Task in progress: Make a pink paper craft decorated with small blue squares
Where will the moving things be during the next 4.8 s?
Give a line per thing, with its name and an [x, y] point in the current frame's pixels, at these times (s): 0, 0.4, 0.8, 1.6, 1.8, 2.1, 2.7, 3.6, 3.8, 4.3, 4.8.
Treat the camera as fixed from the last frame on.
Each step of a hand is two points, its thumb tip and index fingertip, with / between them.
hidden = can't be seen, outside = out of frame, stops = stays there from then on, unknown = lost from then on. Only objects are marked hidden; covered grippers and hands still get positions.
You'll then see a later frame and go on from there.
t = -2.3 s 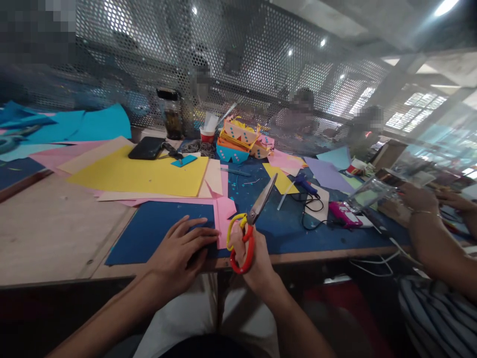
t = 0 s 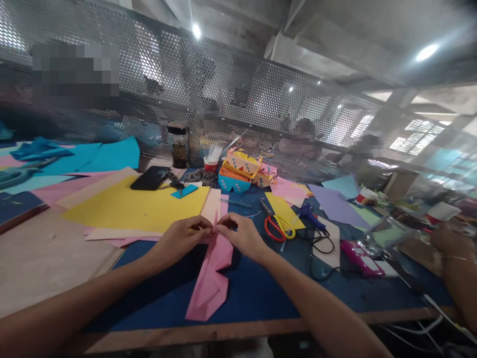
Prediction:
pink paper glasses: [213, 268] [205, 280] [210, 259] [219, 237] [219, 237] [219, 234] [193, 267] [155, 304] [162, 306] stops
left hand: [215, 228]/[212, 232] [215, 233]/[211, 237] [216, 238]/[217, 233] [206, 262]/[217, 248] [203, 262]/[217, 245] [208, 247]/[215, 241] [211, 232]/[217, 229] [214, 236]/[210, 236] stops
right hand: [215, 227]/[216, 228] [213, 226]/[214, 224] [226, 216]/[226, 216] [247, 201]/[247, 201] [248, 201]/[248, 201] [245, 204]/[246, 202] [225, 220]/[226, 213] [215, 228]/[213, 226] [212, 232]/[210, 233] [212, 238]/[207, 238] [211, 236]/[213, 235]

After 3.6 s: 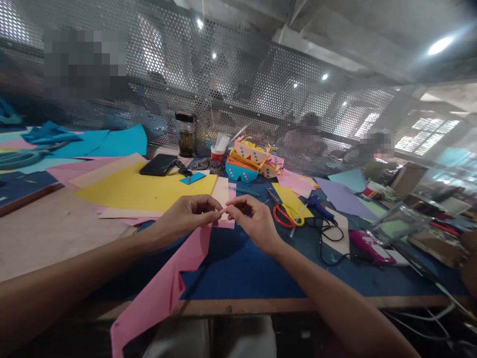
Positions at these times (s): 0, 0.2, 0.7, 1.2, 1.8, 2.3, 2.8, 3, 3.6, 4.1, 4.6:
pink paper glasses: [173, 273] [179, 276] [178, 275] [179, 277] [169, 272] [169, 264] [191, 240] [196, 234] [193, 210] [201, 214] [201, 194]
left hand: [226, 215]/[221, 217] [227, 216]/[220, 218] [226, 217]/[218, 220] [225, 218]/[221, 219] [224, 222]/[223, 219] [223, 219]/[220, 222] [219, 222]/[219, 208] [215, 227]/[215, 219] [203, 199]/[198, 200] [210, 205]/[207, 205] [212, 190]/[204, 184]
right hand: [227, 208]/[225, 207] [225, 212]/[222, 213] [224, 218]/[219, 218] [223, 217]/[224, 216] [228, 224]/[229, 226] [228, 219]/[228, 225] [243, 210]/[242, 217] [245, 208]/[245, 215] [192, 275]/[194, 237] [188, 275]/[187, 262] [217, 218]/[218, 219]

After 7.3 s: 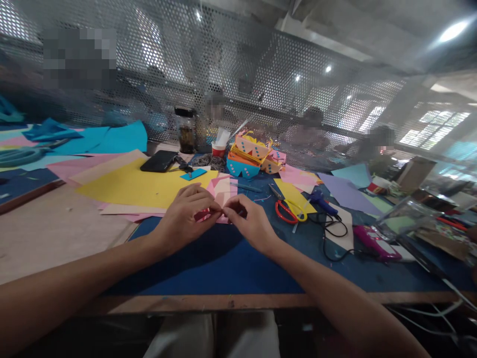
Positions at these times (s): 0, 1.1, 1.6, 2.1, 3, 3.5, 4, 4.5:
left hand: [221, 210]/[220, 214] [195, 187]/[211, 186] [207, 190]/[213, 192] [203, 192]/[212, 191] [199, 184]/[207, 180] [200, 184]/[206, 182] stops
right hand: [222, 209]/[225, 212] [231, 207]/[232, 210] [237, 202]/[238, 204] [239, 202]/[241, 204] [246, 192]/[248, 195] [246, 194]/[249, 196] [246, 196]/[249, 199] [246, 197]/[248, 201]

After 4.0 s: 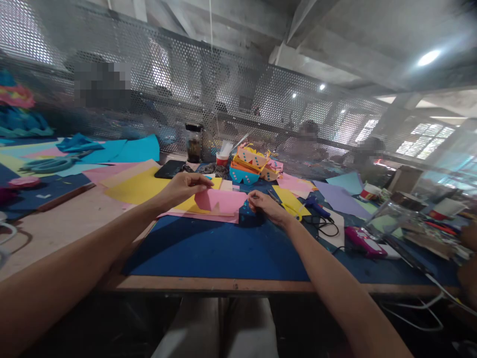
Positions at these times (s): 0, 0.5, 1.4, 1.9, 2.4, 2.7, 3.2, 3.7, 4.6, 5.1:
dark blue glue gun: [315, 207] [315, 207] [315, 207] [315, 207] [315, 207] [315, 207] [315, 207] [315, 207] [315, 201] [332, 195]
left hand: [209, 187]/[213, 187] [210, 188]/[212, 188] [210, 188]/[210, 188] [209, 187]/[211, 188] [209, 188]/[212, 188] [210, 188]/[212, 189] [210, 191]/[214, 192] [213, 197]/[213, 197] [213, 195]/[214, 195] [211, 191]/[212, 191]
right hand: [248, 197]/[250, 201] [247, 198]/[249, 203] [250, 195]/[251, 202] [251, 193]/[249, 201] [247, 203]/[249, 203] [248, 199]/[245, 190] [242, 197]/[241, 201] [241, 197]/[240, 200] [315, 208]/[319, 204] [335, 203]/[339, 198]

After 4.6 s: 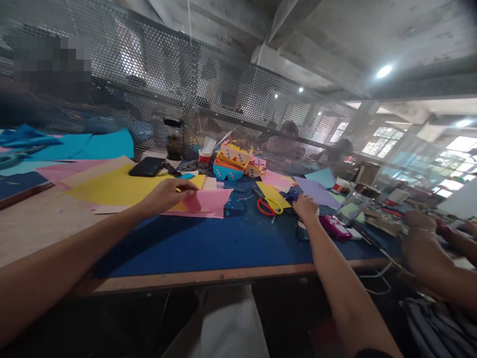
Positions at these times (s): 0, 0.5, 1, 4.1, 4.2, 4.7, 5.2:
pink paper glasses: [205, 200] [205, 196] [211, 206] [215, 219] stops
dark blue glue gun: [294, 195] [309, 189] [323, 182] [281, 179] stops
left hand: [196, 192]/[197, 192] [194, 188]/[195, 188] [199, 195]/[199, 196] [210, 210]/[216, 213] [210, 210]/[216, 214] [214, 209]/[219, 213] [218, 206]/[223, 211]
right hand: [295, 201]/[298, 198] [312, 196]/[315, 192] [313, 181]/[317, 177] [277, 188]/[280, 185] stops

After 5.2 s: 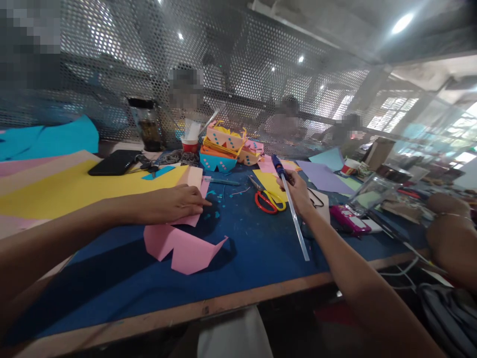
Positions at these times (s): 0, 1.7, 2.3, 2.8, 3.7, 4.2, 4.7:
pink paper glasses: [177, 246] [177, 246] [177, 246] [177, 246] [177, 246] [177, 246] [194, 245]
left hand: [202, 208]/[212, 211] [211, 195]/[216, 199] [209, 196]/[223, 199] [204, 197]/[217, 207] [206, 196]/[231, 197] [218, 189]/[224, 192] [200, 207]/[207, 213]

